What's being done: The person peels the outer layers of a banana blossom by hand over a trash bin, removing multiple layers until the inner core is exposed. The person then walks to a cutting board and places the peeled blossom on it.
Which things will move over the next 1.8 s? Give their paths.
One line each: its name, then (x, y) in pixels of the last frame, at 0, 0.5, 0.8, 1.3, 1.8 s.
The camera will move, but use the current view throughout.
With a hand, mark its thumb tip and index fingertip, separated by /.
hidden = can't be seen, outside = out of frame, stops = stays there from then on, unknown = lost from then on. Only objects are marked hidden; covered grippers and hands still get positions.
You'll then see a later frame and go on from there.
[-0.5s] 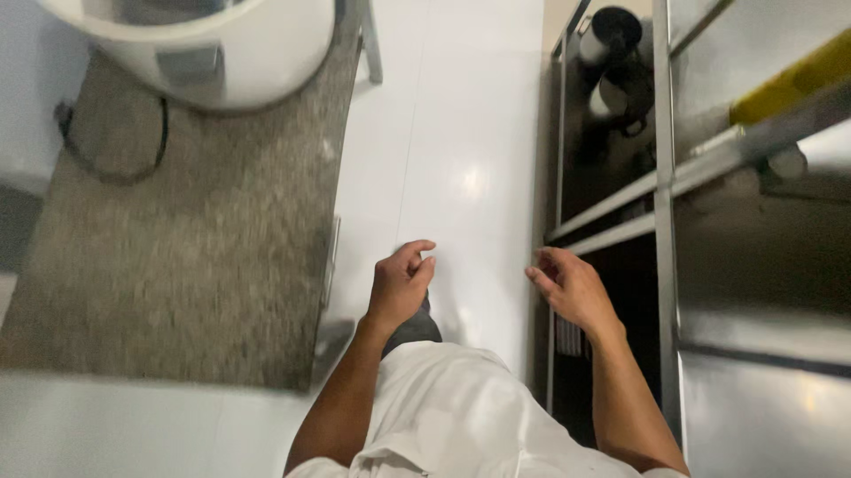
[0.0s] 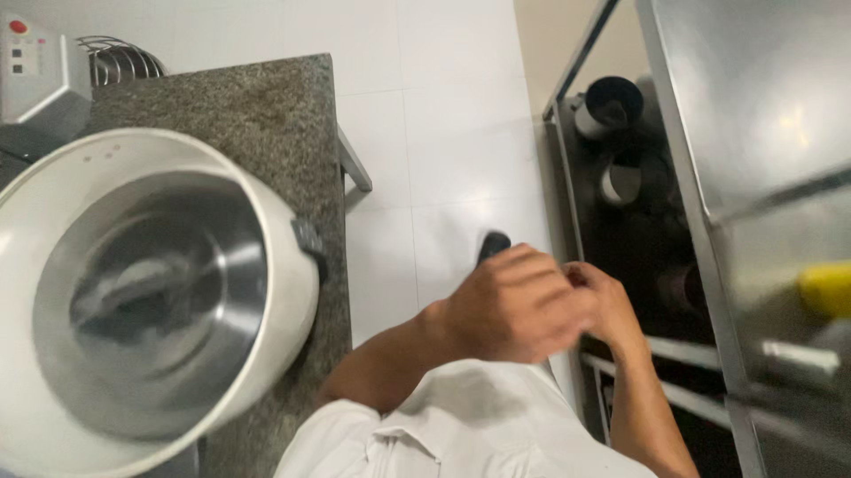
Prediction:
left hand: (584, 317)/(588, 306) outside outside outside outside
right hand: (557, 284)/(566, 262) outside outside outside outside

